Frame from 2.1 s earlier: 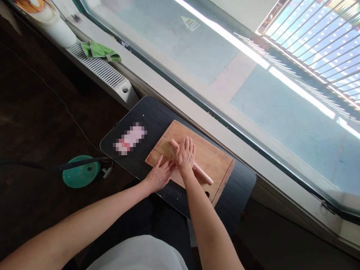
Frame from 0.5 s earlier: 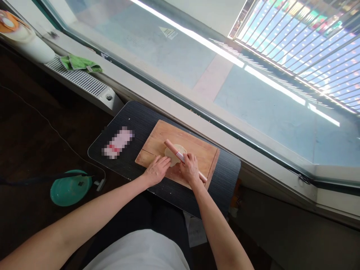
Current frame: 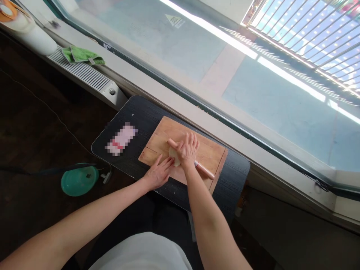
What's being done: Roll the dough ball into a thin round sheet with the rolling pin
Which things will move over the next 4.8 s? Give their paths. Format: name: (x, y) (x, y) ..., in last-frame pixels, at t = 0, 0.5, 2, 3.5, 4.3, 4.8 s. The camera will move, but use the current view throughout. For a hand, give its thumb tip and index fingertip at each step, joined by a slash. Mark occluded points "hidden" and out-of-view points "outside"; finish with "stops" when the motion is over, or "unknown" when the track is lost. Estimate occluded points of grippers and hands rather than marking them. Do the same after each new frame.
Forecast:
wooden rolling pin: (191, 160) (193, 156) (191, 155) (202, 146) (194, 162) (203, 162)
left hand: (169, 173)/(175, 163) (168, 174)/(175, 163) (167, 174)/(175, 163) (180, 145)/(175, 143) (164, 163)/(167, 160) (181, 164)/(181, 163)
right hand: (183, 141)/(186, 133) (185, 139)/(190, 131) (182, 137)/(185, 130) (198, 146)/(198, 145) (190, 162)/(190, 164) (198, 161)/(200, 162)

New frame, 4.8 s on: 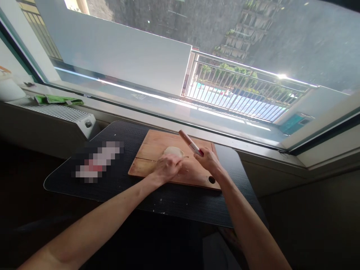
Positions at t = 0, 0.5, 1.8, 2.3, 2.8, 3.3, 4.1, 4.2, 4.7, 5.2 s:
wooden rolling pin: (200, 154) (187, 164) (190, 155) (187, 162) (188, 158) (189, 155) (201, 153) (204, 155) (188, 158) (192, 157)
flat round of dough: (174, 154) (176, 159) (178, 157) (174, 160) (178, 155) (177, 156) (180, 158) (181, 160) (174, 161) (172, 157)
left hand: (181, 160)/(180, 163) (171, 176)/(174, 169) (168, 178)/(174, 169) (168, 178)/(174, 169) (168, 177)/(174, 169) (167, 178)/(175, 169) (175, 150)/(171, 148) (176, 150)/(172, 151) (170, 172)/(173, 171) (168, 174)/(173, 168)
right hand: (196, 154)/(197, 156) (180, 144)/(179, 145) (179, 140)/(180, 141) (176, 141)/(178, 138) unknown

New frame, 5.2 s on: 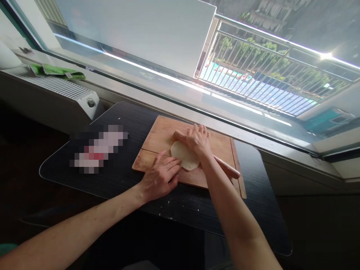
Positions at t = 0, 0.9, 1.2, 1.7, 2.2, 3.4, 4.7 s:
wooden rolling pin: (206, 154) (207, 150) (211, 149) (220, 166) (218, 169) (216, 155) (204, 153)
left hand: (178, 175)/(184, 167) (177, 176)/(183, 172) (177, 176)/(183, 173) (177, 176)/(183, 173) (178, 176)/(184, 172) (176, 151)/(174, 148) (180, 155)/(179, 159)
right hand: (188, 133)/(192, 129) (207, 137)/(205, 142) (209, 154)/(208, 153) (189, 134)/(192, 133) (187, 133)/(192, 127) (211, 151)/(212, 150) (200, 154)/(198, 154)

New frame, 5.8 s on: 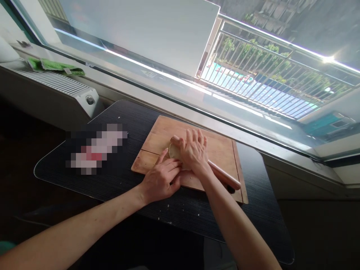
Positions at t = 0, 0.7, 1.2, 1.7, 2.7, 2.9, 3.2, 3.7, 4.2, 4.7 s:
wooden rolling pin: (205, 161) (204, 160) (207, 150) (210, 151) (206, 149) (198, 156) (195, 161) (197, 150) (192, 157) (197, 150)
flat round of dough: (177, 152) (178, 153) (186, 152) (188, 154) (186, 153) (182, 158) (179, 162) (183, 152) (180, 160) (183, 152)
left hand: (181, 173)/(187, 168) (181, 174)/(187, 169) (180, 174)/(187, 168) (181, 163)/(185, 159) (179, 156)/(177, 158) (175, 162)/(178, 162) stops
right hand: (184, 133)/(189, 125) (185, 130)/(190, 123) (191, 126)/(194, 123) (208, 124)/(206, 125) (203, 150)/(202, 147) (192, 149)/(191, 151) (181, 137)/(183, 137) (188, 134)/(190, 133) (182, 131)/(185, 128) (187, 130)/(186, 132)

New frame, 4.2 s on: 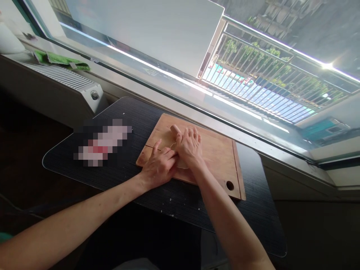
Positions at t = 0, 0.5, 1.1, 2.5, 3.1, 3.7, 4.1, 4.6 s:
wooden rolling pin: (193, 155) (199, 149) (199, 146) (200, 146) (222, 154) (223, 154) (203, 153) (201, 153)
flat round of dough: (183, 157) (186, 150) (186, 150) (187, 149) (183, 152) (190, 152) stops
left hand: (177, 160)/(181, 159) (177, 161)/(182, 159) (177, 161)/(181, 159) (177, 162)/(181, 158) (186, 141)/(184, 139) (181, 139)/(182, 138) (181, 164)/(185, 160) (182, 167)/(186, 160)
right hand: (185, 130)/(188, 127) (190, 129)/(188, 131) (186, 129)/(187, 129) (192, 122)/(195, 120) (220, 156)/(219, 154) (221, 156)/(220, 153) (202, 155)/(201, 155) (193, 129)/(195, 127)

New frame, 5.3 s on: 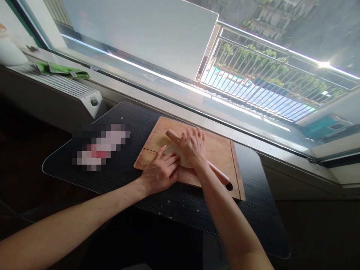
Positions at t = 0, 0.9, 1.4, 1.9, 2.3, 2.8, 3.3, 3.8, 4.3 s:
wooden rolling pin: (197, 157) (198, 153) (197, 153) (199, 151) (198, 150) (197, 150) (202, 146) (217, 151) (221, 156)
flat round of dough: (181, 156) (183, 154) (182, 154) (184, 153) (183, 153) (181, 154) (184, 151) (184, 152) (201, 149)
left hand: (178, 170)/(183, 163) (177, 170)/(182, 162) (178, 170)/(183, 163) (177, 171)/(183, 162) (178, 170)/(183, 163) (178, 171)/(183, 162) (177, 170)/(182, 163) (188, 143)/(186, 141) (203, 133)/(201, 128)
right hand: (184, 132)/(185, 130) (182, 131)/(186, 127) (181, 130)/(186, 126) (186, 128)/(188, 127) (182, 129)/(185, 127) (179, 130)/(184, 124) (195, 122)/(197, 123) (213, 150)/(214, 150) (219, 155)/(219, 152)

